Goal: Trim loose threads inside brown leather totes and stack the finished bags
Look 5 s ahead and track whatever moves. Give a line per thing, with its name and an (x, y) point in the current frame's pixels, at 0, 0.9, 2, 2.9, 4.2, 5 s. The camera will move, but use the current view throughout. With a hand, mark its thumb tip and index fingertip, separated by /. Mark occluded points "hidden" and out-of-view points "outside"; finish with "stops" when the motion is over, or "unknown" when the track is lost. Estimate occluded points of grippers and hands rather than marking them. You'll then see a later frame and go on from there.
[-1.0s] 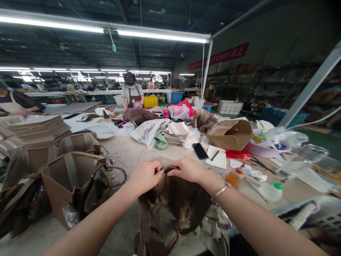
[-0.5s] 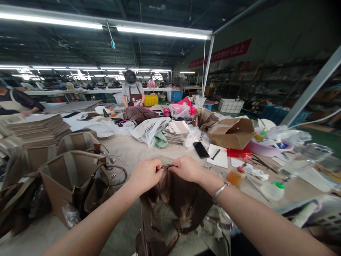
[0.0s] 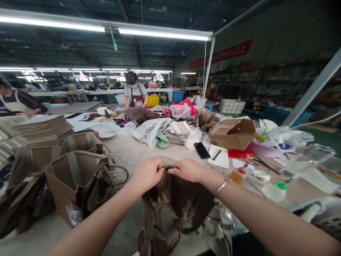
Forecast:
brown leather tote bag: (176, 208) (161, 216) (169, 214) (168, 215) (171, 222) (172, 223)
left hand: (162, 168)/(159, 171) (145, 178)/(155, 163) (161, 172)/(160, 173) (160, 174)/(158, 170) (163, 173)/(166, 173) (166, 175)/(169, 173)

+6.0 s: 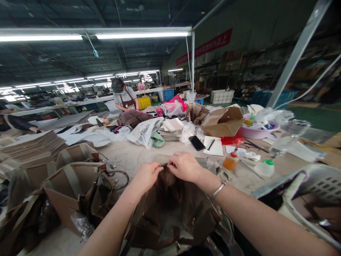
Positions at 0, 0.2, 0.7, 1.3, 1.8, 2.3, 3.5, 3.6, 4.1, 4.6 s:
brown leather tote bag: (172, 208) (171, 207) (170, 207) (177, 207) (177, 207) (178, 206) (183, 205) (184, 205) (183, 206) (176, 208)
left hand: (162, 167)/(163, 171) (161, 166)/(163, 172) (164, 167)/(164, 167) (163, 166)/(164, 171) (170, 168)/(171, 165) (170, 167)/(171, 166) (170, 164)/(172, 164) (170, 164)/(173, 164) (172, 163)/(174, 163) (173, 168)/(172, 168)
right hand: (170, 165)/(171, 166) (170, 165)/(171, 166) (170, 165)/(171, 165) (174, 168)/(175, 163) (176, 166)/(176, 168) (176, 164)/(176, 168) (176, 163)/(176, 168) (177, 163)/(177, 168) (180, 164)/(178, 152) (241, 212)/(231, 206)

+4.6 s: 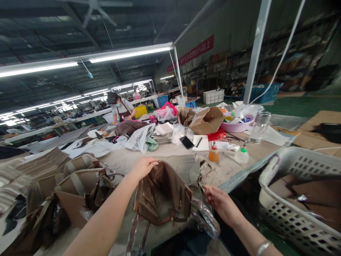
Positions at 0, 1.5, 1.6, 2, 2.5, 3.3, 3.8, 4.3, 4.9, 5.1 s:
brown leather tote bag: (163, 193) (156, 206) (163, 197) (155, 198) (155, 200) (155, 197) (154, 194) stops
right hand: (209, 188)/(204, 187) (182, 220)/(175, 208) (178, 214)/(175, 202) (166, 212)/(166, 195) (174, 209)/(172, 208) (153, 171)/(156, 173) (153, 168)/(157, 169) (152, 167)/(155, 168) (152, 167)/(152, 161) (151, 168)/(149, 161)

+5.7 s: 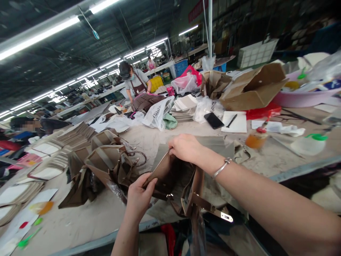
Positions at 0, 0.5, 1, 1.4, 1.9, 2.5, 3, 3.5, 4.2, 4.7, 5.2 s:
left hand: (156, 180)/(156, 177) (167, 169)/(165, 158) (165, 159)/(166, 153) (166, 158)/(167, 157) (168, 158)/(167, 163) (171, 165)/(168, 168) (164, 160)/(161, 170) unknown
right hand: (171, 151)/(171, 151) (172, 149)/(172, 149) (175, 149)/(173, 149) (174, 150)/(175, 150) (174, 148)/(172, 149) (174, 147)/(173, 149) (174, 147)/(173, 149) (178, 151)/(176, 134) (185, 148)/(188, 147) (185, 144)/(188, 144) (185, 143)/(189, 143)

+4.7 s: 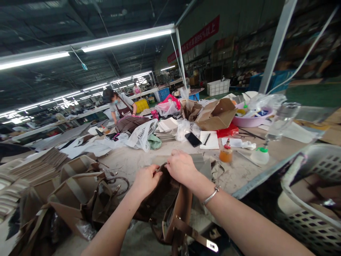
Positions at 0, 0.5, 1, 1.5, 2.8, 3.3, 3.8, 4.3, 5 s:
brown leather tote bag: (165, 203) (166, 204) (166, 203) (165, 201) (178, 206) (178, 206) (178, 200) (178, 203) (176, 209)
left hand: (160, 173)/(160, 171) (162, 170)/(164, 168) (163, 167)/(162, 172) (164, 166)/(165, 168) (159, 193)/(147, 196) (177, 181)/(178, 175) (176, 169)/(173, 172) stops
right hand: (167, 164)/(170, 164) (167, 163)/(170, 164) (166, 163)/(170, 163) (188, 206)/(186, 187) (202, 186)/(187, 164) (187, 179)/(184, 173) (189, 170)/(185, 171) (182, 173)/(180, 171) (181, 174)/(181, 168)

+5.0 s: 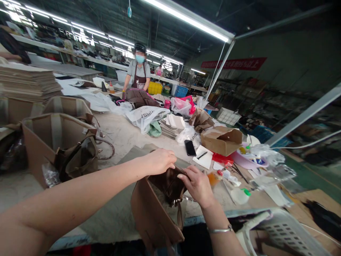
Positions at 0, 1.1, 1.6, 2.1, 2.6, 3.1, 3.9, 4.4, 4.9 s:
brown leather tote bag: (159, 205) (157, 203) (156, 202) (157, 205) (156, 205) (161, 194) (158, 196) stops
left hand: (175, 166)/(169, 168) (168, 168)/(169, 165) (164, 169)/(168, 165) (169, 165)/(166, 164) (169, 163)/(166, 164) (158, 172)/(168, 150) (165, 157)/(161, 160) (166, 155)/(160, 157) (166, 155)/(160, 156)
right hand: (179, 176)/(179, 170) (179, 172)/(181, 182) (178, 172)/(181, 182) (178, 173)/(181, 183) (172, 181)/(174, 174) (173, 165)/(177, 173) (174, 177)/(183, 181) (172, 172)/(178, 172) (171, 164)/(175, 170)

